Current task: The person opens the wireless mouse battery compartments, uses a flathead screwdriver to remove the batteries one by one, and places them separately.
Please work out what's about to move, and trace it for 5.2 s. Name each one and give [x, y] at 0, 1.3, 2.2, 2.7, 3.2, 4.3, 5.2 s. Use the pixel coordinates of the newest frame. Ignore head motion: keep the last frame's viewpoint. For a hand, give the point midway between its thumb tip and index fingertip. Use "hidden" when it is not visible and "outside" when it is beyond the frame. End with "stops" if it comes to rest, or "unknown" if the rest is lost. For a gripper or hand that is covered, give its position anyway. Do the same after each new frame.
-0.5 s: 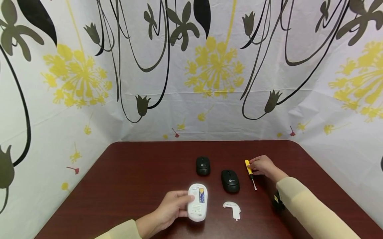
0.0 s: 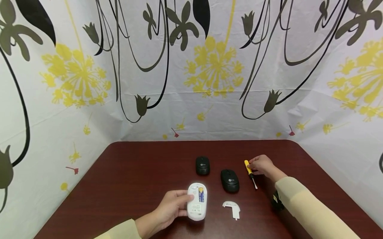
right hand: [252, 165] [220, 173] [210, 191] [208, 194] stops

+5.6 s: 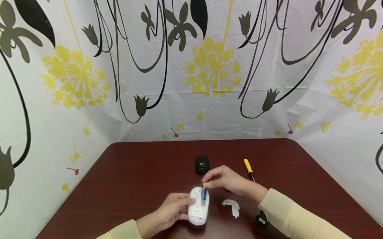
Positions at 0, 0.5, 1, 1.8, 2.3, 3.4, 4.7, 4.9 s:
white wireless mouse: [199, 206] [198, 204] [196, 201] [185, 191] [167, 178] [137, 168] [122, 170] [122, 170]
blue and yellow battery: [204, 192] [213, 182] [227, 182] [243, 189] [248, 195] [249, 202] stops
left hand: [200, 199] [199, 198] [198, 195] [186, 186] [168, 176] [136, 166] [120, 168] [119, 168]
right hand: [207, 185] [215, 175] [227, 174] [242, 181] [248, 189] [249, 195] stops

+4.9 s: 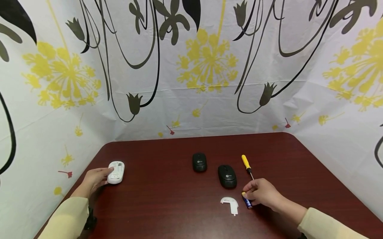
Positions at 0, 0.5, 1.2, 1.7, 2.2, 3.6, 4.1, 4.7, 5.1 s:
left hand: [114, 170] [113, 170] [113, 171] [111, 171] [110, 170] [191, 167] [216, 178] [223, 180] [225, 180]
right hand: [247, 195] [248, 195] [248, 195] [248, 195] [249, 194] [241, 171] [238, 177] stops

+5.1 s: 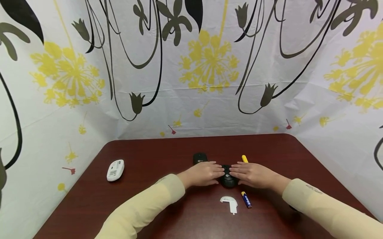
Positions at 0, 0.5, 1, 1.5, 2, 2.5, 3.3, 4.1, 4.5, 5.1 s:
black wireless mouse: [227, 176] [227, 176] [227, 176] [226, 173] [221, 167] [213, 173] [204, 189] [200, 197] stops
black battery cover: hidden hidden hidden hidden hidden hidden [206, 176] [202, 184] stops
left hand: [225, 179] [226, 179] [226, 177] [224, 172] [220, 168] [213, 167] [203, 183] [201, 191] stops
right hand: [237, 179] [237, 179] [235, 178] [235, 172] [231, 167] [223, 168] [212, 178] [208, 185] [203, 186] [203, 189]

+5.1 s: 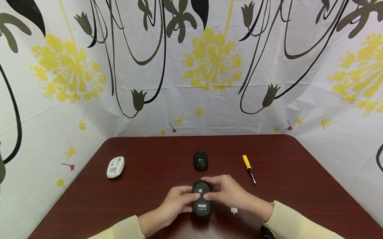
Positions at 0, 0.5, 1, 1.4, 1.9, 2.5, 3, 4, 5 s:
black battery cover: [204, 185] [204, 184] [204, 178] [210, 170] [215, 165] [216, 175] [218, 178] stops
right hand: [205, 188] [204, 187] [205, 179] [212, 170] [220, 165] [221, 173] [223, 177] [225, 178] [248, 155]

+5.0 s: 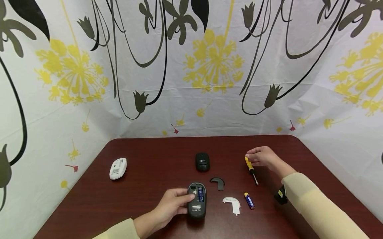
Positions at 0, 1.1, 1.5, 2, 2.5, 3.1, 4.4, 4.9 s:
yellow-handled screwdriver: [251, 169] [251, 169] [251, 169] [252, 169] [247, 162] [234, 159] [207, 169] [203, 176]
right hand: [250, 155] [252, 160] [252, 161] [253, 160] [250, 152] [236, 148] [212, 160] [204, 173]

